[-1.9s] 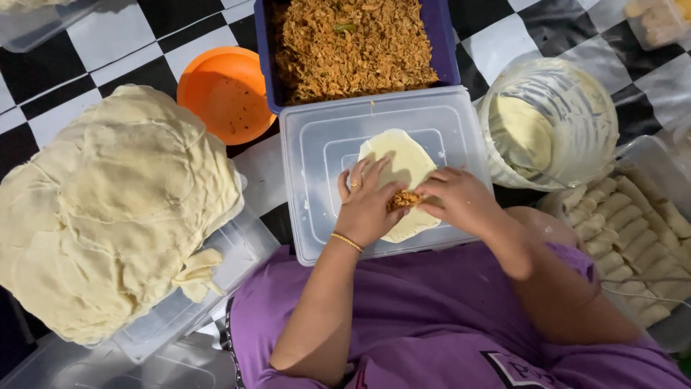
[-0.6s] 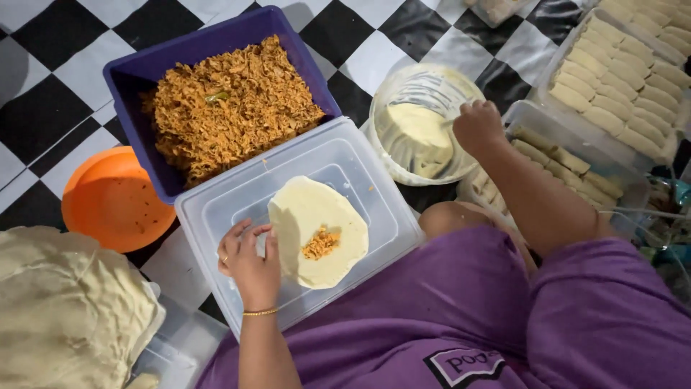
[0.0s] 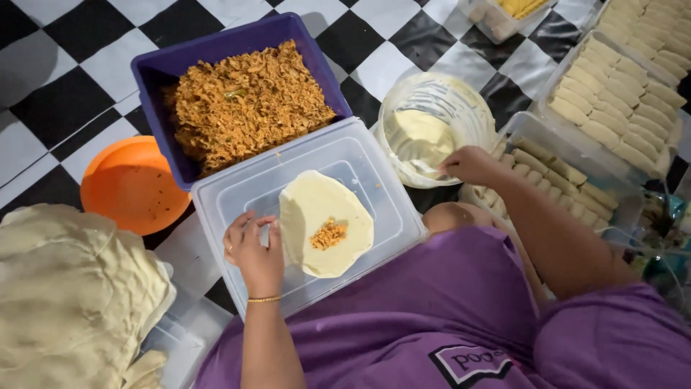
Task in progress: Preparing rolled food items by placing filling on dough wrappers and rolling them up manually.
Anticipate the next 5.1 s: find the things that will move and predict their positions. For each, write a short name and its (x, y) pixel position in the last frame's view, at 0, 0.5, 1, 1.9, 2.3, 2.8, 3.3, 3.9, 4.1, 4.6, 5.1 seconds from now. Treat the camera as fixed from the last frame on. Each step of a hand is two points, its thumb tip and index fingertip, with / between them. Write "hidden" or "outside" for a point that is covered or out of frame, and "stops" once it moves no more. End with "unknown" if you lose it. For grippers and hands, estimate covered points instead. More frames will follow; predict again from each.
thin round dough wrapper: (326, 224) (326, 224) (326, 224) (326, 224) (326, 224) (323, 223) (318, 214) stops
white plastic spoon: (425, 168) (360, 207) (379, 189) (410, 160) (335, 223) (430, 153) hidden hidden hidden hidden hidden
left hand: (274, 225)/(272, 226) (276, 222)/(272, 222) (277, 224)/(272, 224) (277, 233)/(272, 233) (293, 255)/(289, 253) (328, 270)/(324, 269) (320, 246)/(316, 247) (301, 230)/(297, 227) (304, 231)/(305, 229) (315, 236)/(313, 233) (302, 260)/(295, 256)
right hand: (445, 169)/(441, 170) (397, 213)/(387, 206) (462, 154)/(461, 160) (433, 175)/(425, 165) (368, 230)/(358, 228) (449, 158)/(451, 158) (361, 244)/(360, 237) (334, 240)/(327, 233) (330, 243)/(321, 227) (328, 248)/(321, 230) (318, 250)/(310, 249)

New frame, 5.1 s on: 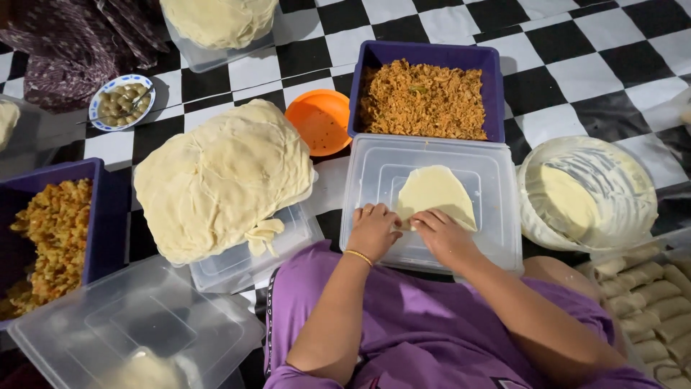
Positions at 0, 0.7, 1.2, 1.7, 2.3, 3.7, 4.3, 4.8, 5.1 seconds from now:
thin round dough wrapper: (435, 199) (441, 199) (434, 199) (433, 199) (435, 195) (436, 185) (439, 174) (446, 192) (445, 210)
left hand: (401, 232)/(396, 227) (440, 249)/(443, 221) (412, 217)/(414, 209) (423, 233)/(425, 218) (441, 237)/(443, 214) (422, 190)/(425, 185) (422, 166)/(424, 161) (441, 183)/(458, 175) (407, 189)/(457, 194)
right hand: (419, 229)/(414, 224) (475, 232)/(474, 230) (444, 223)/(442, 221) (440, 232)/(442, 219) (451, 202)/(458, 201) (448, 195)/(444, 191) (455, 169)/(452, 167) (454, 173)/(455, 158) (456, 258)/(465, 186)

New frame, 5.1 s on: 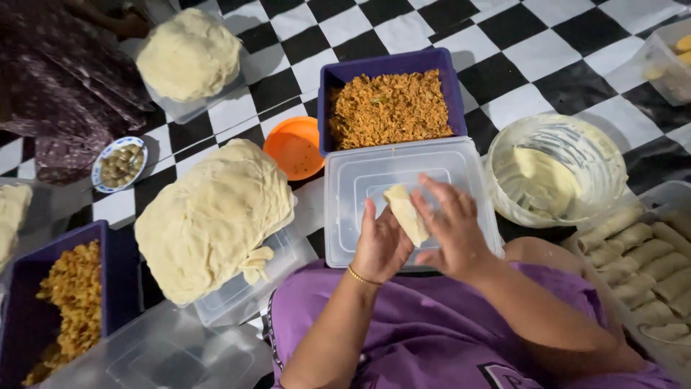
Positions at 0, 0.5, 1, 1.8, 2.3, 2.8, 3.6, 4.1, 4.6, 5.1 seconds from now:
thin round dough wrapper: (406, 214) (430, 218) (665, 240) (644, 237) hidden hidden hidden hidden hidden hidden
thin round dough wrapper: hidden hidden hidden hidden hidden hidden hidden hidden (210, 185) (230, 173)
left hand: (369, 200)/(417, 196) (380, 242)/(428, 212) (332, 260)/(353, 249) (338, 260)/(353, 254) (344, 255)/(349, 254) (348, 253)/(350, 253) (189, 239)/(164, 242) (224, 174)/(208, 187) (189, 178)/(188, 179) (217, 177)/(223, 176)
right hand: (413, 258)/(413, 190) (445, 232)/(440, 206) (656, 243)/(655, 249) (637, 291)/(650, 301) (631, 309)/(627, 275) (615, 248)/(635, 227) (512, 208)/(516, 192) (513, 210)/(514, 197) stops

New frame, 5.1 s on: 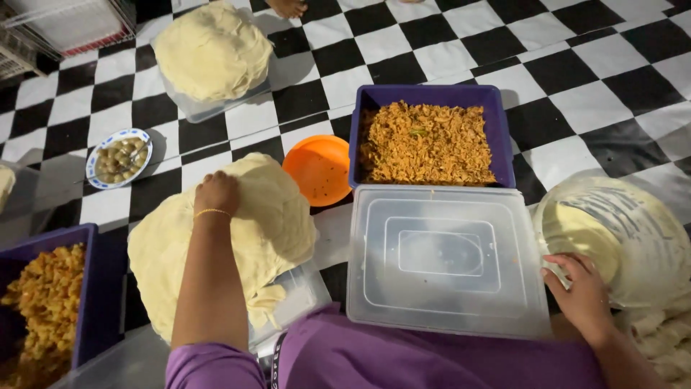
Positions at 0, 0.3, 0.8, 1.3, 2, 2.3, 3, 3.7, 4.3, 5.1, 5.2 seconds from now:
thin round dough wrapper: (240, 186) (242, 185) (244, 195) outside (477, 366) (465, 286) (446, 275) stops
portion of orange shredded filling: hidden hidden hidden hidden hidden hidden hidden hidden (474, 160) (439, 277) (439, 279)
left hand: (226, 190)/(231, 188) (227, 183)/(229, 182) (217, 205)/(224, 200) (414, 343)/(410, 338) (444, 351)/(444, 346) (435, 280)/(432, 275) (443, 320)/(436, 292) (408, 240)/(407, 233) (406, 239)/(406, 233) (417, 261)/(418, 254) (430, 276)/(426, 260)
right hand: (546, 273)/(546, 259) (547, 273)/(546, 259) (544, 272)/(541, 260) (432, 363)/(438, 318) (505, 356)/(500, 343) (500, 285)/(499, 277) (483, 293)/(478, 285) (465, 185)/(468, 177) (472, 157)/(473, 151) (464, 275)/(458, 262) (457, 282)/(457, 264)

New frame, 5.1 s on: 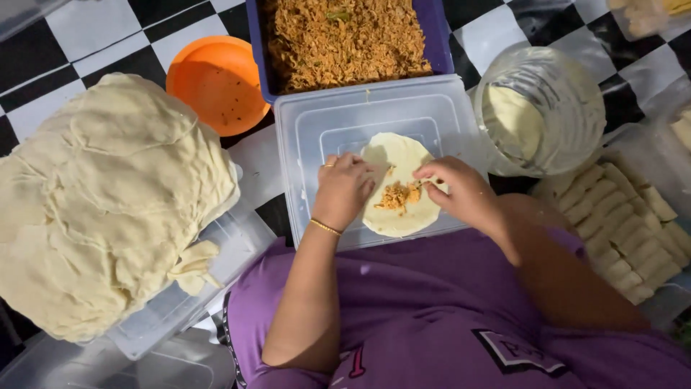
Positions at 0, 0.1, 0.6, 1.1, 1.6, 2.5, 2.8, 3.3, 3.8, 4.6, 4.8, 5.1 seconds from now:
white plastic spoon: hidden hidden hidden hidden hidden (503, 156) (506, 142) (422, 194) hidden hidden hidden hidden
left hand: (372, 182)/(372, 174) (389, 195)/(381, 179) (391, 202)/(389, 180) (391, 198)/(397, 190) (368, 182)/(372, 175) (354, 168)/(358, 166) (355, 168)/(356, 164) (358, 172)/(357, 169) (382, 237)/(379, 227) (369, 194)/(365, 187) (376, 192)/(374, 188) (386, 202)/(380, 202)
right hand: (424, 187)/(417, 175) (417, 196)/(416, 178) (418, 197)/(412, 193) (430, 165)/(424, 155) (544, 120)/(549, 120) (512, 163)/(507, 161) (535, 161)/(532, 154) (459, 208)/(445, 201) (550, 152)/(559, 149) (410, 200)/(404, 197) (392, 208)/(390, 191) (396, 217)/(393, 199)

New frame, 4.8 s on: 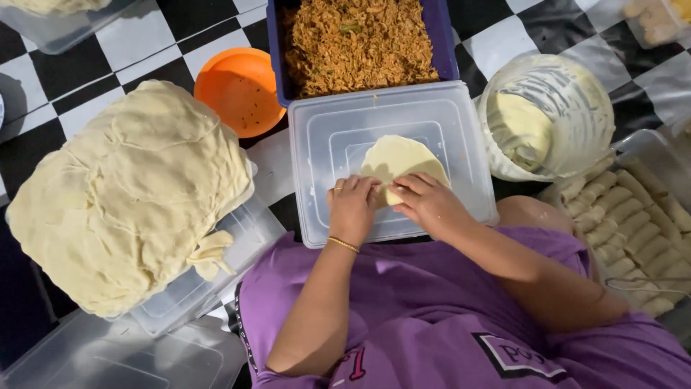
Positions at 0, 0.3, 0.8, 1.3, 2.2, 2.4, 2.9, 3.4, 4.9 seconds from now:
thin round dough wrapper: (403, 171) (403, 173) (402, 173) (404, 172) (396, 170) (394, 165) (394, 152) (398, 154) (444, 217)
left hand: (378, 191)/(377, 187) (387, 201)/(383, 201) (368, 208)/(365, 208) (404, 223)/(401, 191) (393, 208)/(391, 196) (388, 187)/(383, 179) (377, 165)/(373, 159) (384, 172)/(385, 157) (361, 192)/(433, 177)
right hand: (393, 207)/(391, 190) (398, 215)/(395, 198) (397, 212)/(387, 197) (431, 191)/(428, 189) (408, 211)/(407, 191) (410, 185)/(410, 175) (413, 157)/(408, 149) (404, 164)/(401, 150) (432, 273)/(451, 184)

